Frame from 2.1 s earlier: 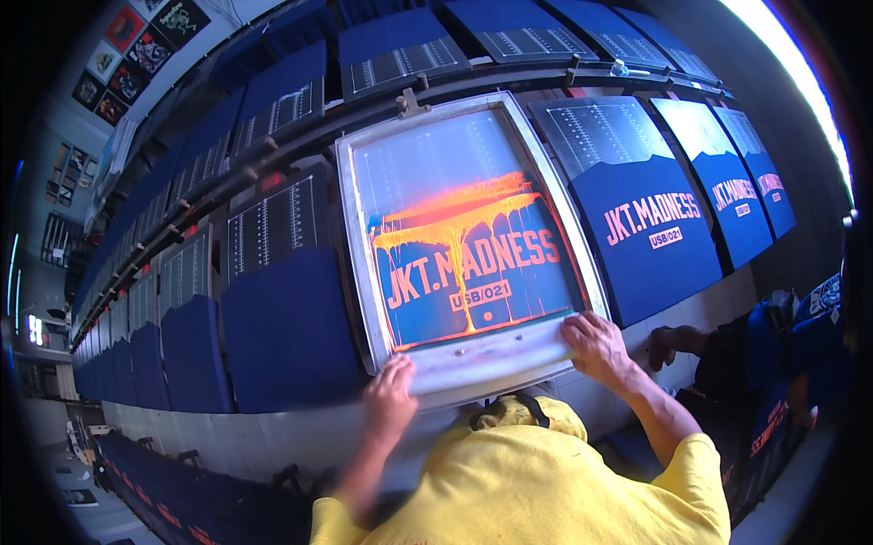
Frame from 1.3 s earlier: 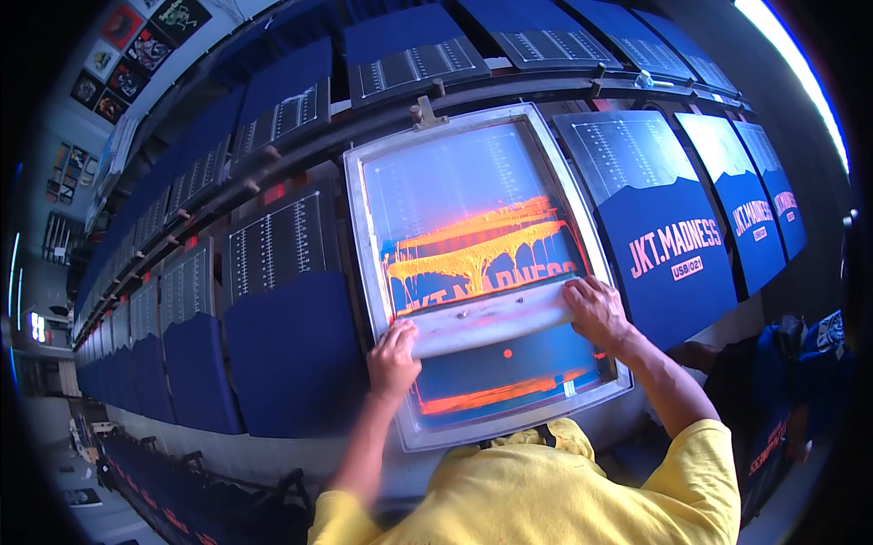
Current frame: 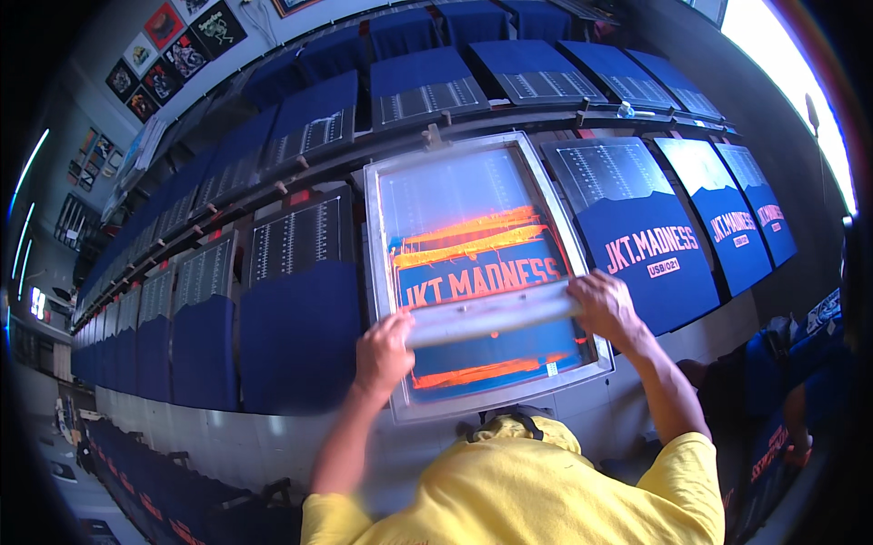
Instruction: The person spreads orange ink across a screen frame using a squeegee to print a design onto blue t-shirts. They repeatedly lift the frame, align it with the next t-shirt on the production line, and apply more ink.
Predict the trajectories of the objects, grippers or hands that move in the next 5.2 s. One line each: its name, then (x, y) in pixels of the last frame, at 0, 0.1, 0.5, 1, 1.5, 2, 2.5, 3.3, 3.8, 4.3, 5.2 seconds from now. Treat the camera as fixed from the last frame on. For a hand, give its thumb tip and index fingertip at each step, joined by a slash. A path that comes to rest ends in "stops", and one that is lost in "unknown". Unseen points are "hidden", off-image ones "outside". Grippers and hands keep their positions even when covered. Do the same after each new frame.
aluminum screen printing frame: (477, 264) (477, 264) (477, 264) (477, 264) (475, 263) (475, 264) (474, 261) (473, 263) (409, 269) (311, 309) (306, 297)
metal-handled squeegee: (488, 315) (494, 356) (496, 384) (500, 388) (500, 388) (498, 388) (498, 388) (504, 387) (434, 411) (333, 422) (326, 409)
left hand: (396, 339)/(409, 322) (407, 380)/(420, 360) (423, 415)/(431, 392) (423, 409)/(410, 381) (389, 385)/(385, 382) (382, 379)/(385, 384) (381, 378)/(385, 382) (382, 372)/(387, 378) (321, 389)/(327, 388) (252, 398)/(259, 399) (249, 383)/(256, 387)
right hand: (579, 306)/(575, 294) (582, 344)/(576, 333) (566, 393)/(566, 363) (587, 356)/(594, 335) (600, 323)/(598, 318) (598, 307)/(594, 309) (596, 306)/(592, 310) (602, 303)/(596, 321) (565, 330)/(560, 346) (432, 363)/(436, 367) (420, 348)/(428, 350)

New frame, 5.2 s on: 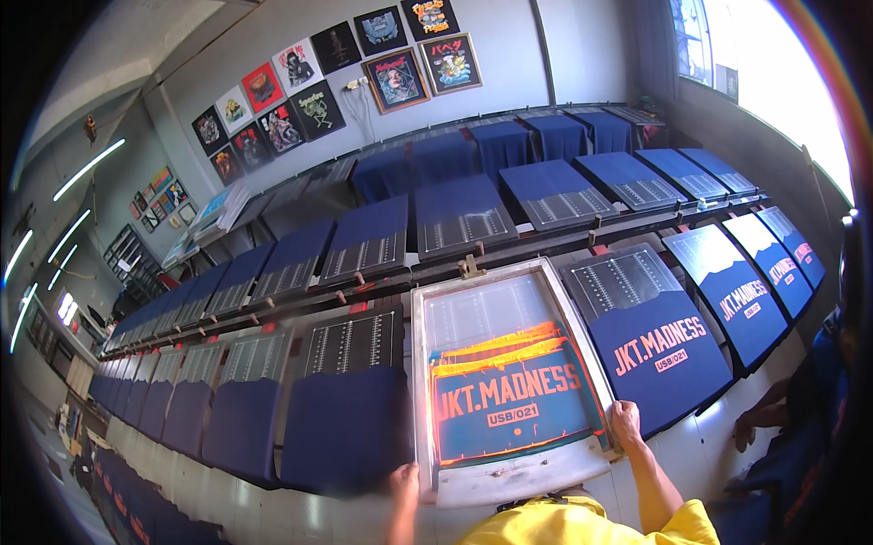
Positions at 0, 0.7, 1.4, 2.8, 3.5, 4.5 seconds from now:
metal-handled squeegee: (521, 477) (519, 477) (514, 480) (513, 473) (504, 381) (501, 363)
left hand: (414, 462)/(417, 467) (417, 460)/(412, 469) (411, 460)/(408, 472) (501, 516)/(505, 514) (515, 493)/(519, 509) (516, 497)/(514, 512)
right hand: (614, 402)/(613, 406) (610, 408)/(607, 413) (603, 409)/(600, 417) (546, 482)/(533, 467) (528, 382)/(525, 374) (523, 365)/(519, 358)

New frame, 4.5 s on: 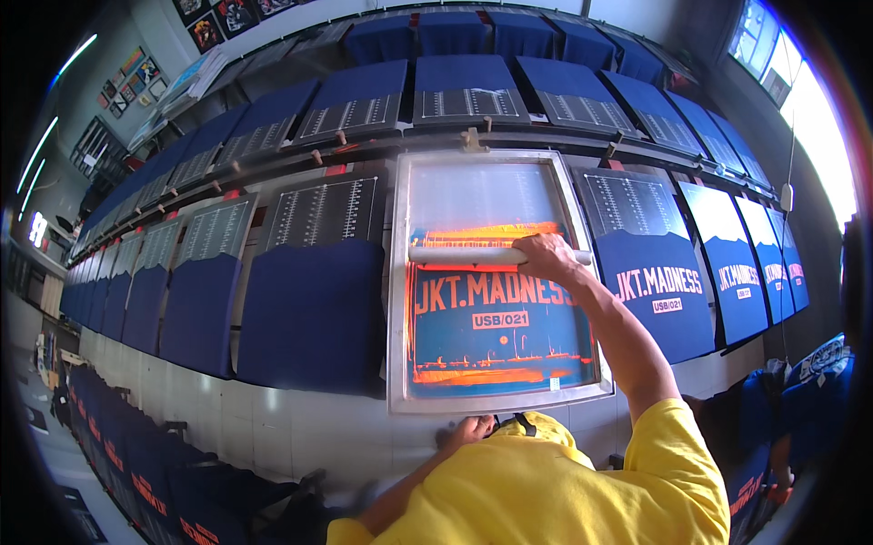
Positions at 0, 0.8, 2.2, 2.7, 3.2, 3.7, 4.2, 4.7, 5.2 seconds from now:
metal-handled squeegee: (499, 256) (503, 380) (497, 387) (498, 391) (498, 389) (499, 377) stops
left hand: (491, 415)/(486, 430) (490, 413)/(488, 426) (380, 371)/(376, 364) (383, 373)/(380, 370) (381, 370)/(378, 372) (462, 427)/(467, 433) (469, 408)/(474, 423) (469, 407)/(472, 425) (444, 413)/(441, 385)
right hand: (524, 265)/(520, 255) (532, 390)/(527, 375) (602, 345)/(602, 338) (603, 343)/(600, 337) (598, 345)/(603, 334) (537, 391)/(526, 373) (533, 386)/(531, 371) (527, 376)/(520, 365) (528, 382)/(521, 369)

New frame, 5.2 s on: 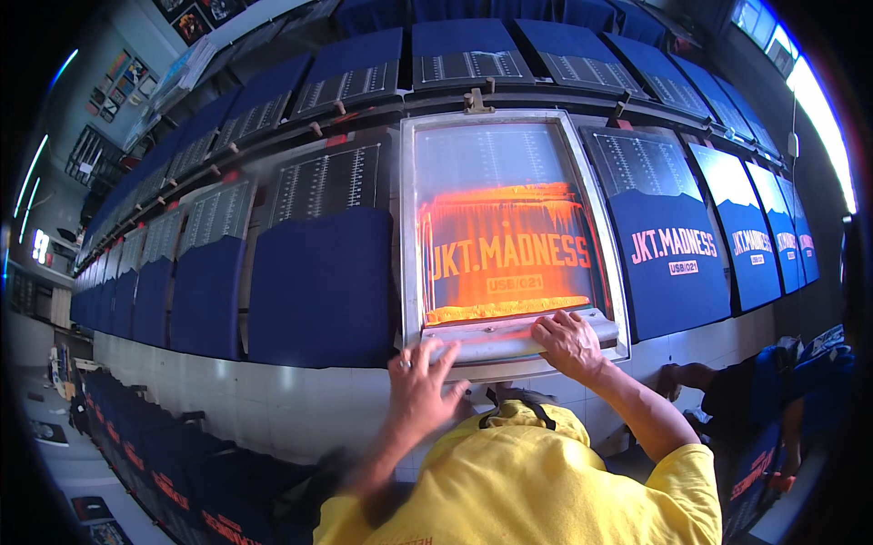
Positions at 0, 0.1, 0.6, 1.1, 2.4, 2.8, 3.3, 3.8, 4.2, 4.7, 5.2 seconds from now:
metal-handled squeegee: (516, 339) (514, 338) (510, 338) (501, 309) (522, 353) (519, 291) (504, 223) (507, 335) (503, 323) (496, 229) (509, 302)
left hand: (461, 382)/(456, 353) (439, 368)/(440, 337) (426, 355)/(434, 334) (419, 320)/(431, 302) (439, 365)/(450, 349) (438, 314)/(449, 296) (426, 237)/(438, 226) (417, 348)/(432, 330) (419, 332)/(432, 316) (417, 234)/(431, 224) (419, 312)/(434, 297)
right hand: (546, 347)/(538, 332) (544, 347)/(534, 326) (586, 343)/(582, 324) (582, 320)/(578, 306) (598, 353)/(597, 337) (592, 284)/(591, 275) (574, 224)/(570, 214) (585, 337)/(584, 322) (581, 328)/(578, 317) (570, 239)/(566, 228) (589, 304)/(586, 291)

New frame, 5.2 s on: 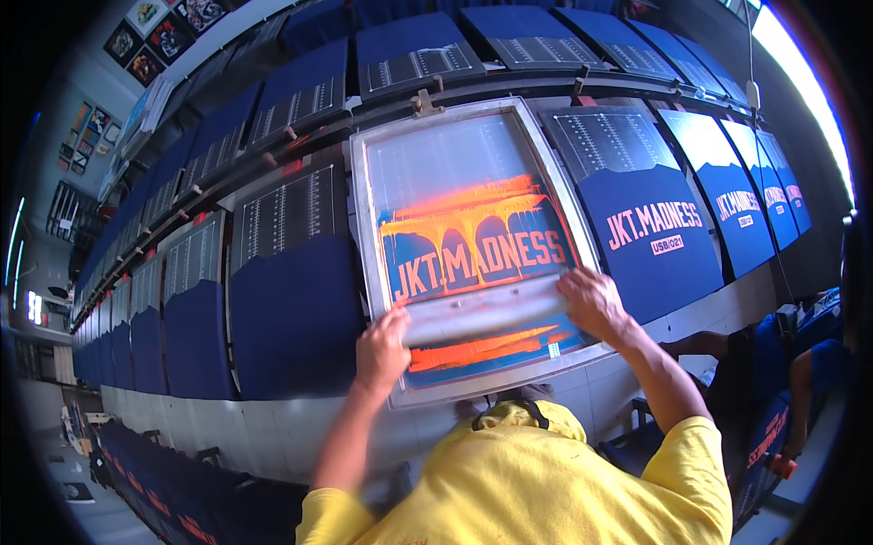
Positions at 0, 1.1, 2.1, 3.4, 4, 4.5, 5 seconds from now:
metal-handled squeegee: (483, 312) (474, 254) (469, 226) (501, 364) stops
left hand: (393, 334)/(405, 317) (393, 281)/(403, 266) (373, 260)/(386, 239) (397, 375)/(379, 352) (380, 361)/(379, 355) (377, 360)/(374, 356) (376, 355)/(373, 355)
right hand: (570, 302)/(564, 289) (553, 246)/(548, 237) (566, 213)/(559, 203) (605, 312)/(608, 297) (604, 293)/(600, 297) (602, 285)/(602, 291) (602, 284)/(601, 289)

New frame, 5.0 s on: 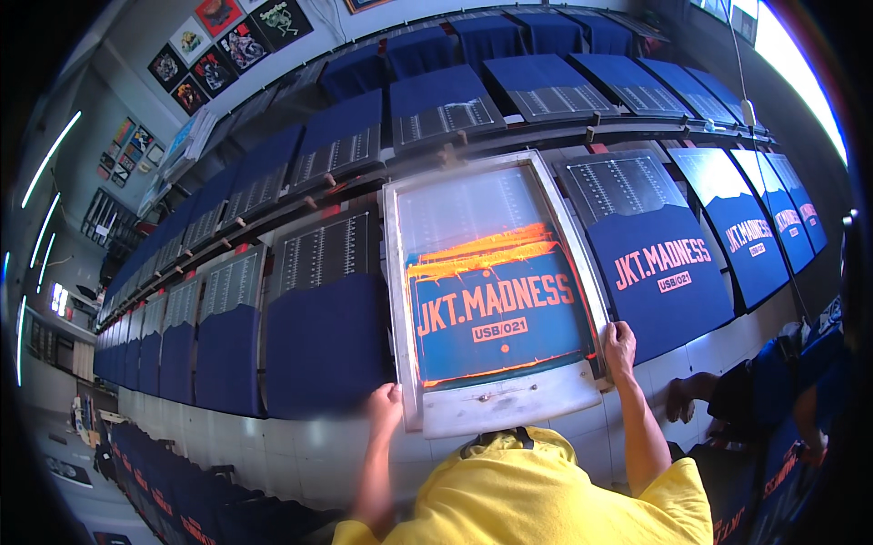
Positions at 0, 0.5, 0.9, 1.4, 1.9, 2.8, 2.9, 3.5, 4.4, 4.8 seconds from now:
aluminum screen printing frame: (490, 282) (487, 283) (479, 280) (385, 302) (327, 323) (336, 315) (336, 315) (338, 314) (338, 318) (334, 311)
metal-handled squeegee: (510, 401) (508, 401) (511, 399) (411, 423) (349, 425) (357, 418) (356, 419) (356, 416) (339, 418) (343, 421)
left hand: (397, 386)/(395, 387) (392, 384)/(398, 390) (391, 384)/(395, 386) (310, 399)/(318, 402) (271, 398)/(277, 409) (280, 393)/(284, 402) (281, 394)/(284, 401) (283, 389)/(283, 398) (268, 393)/(273, 394) (271, 396)/(274, 398)
right hand: (609, 323)/(609, 328) (607, 321)/(603, 334) (614, 322)/(613, 342) (525, 356)/(522, 367) (444, 373)/(449, 375) (449, 365)/(455, 368) (448, 364)/(454, 369) (441, 361)/(448, 367) (417, 373)/(420, 361) (425, 371)/(428, 363)

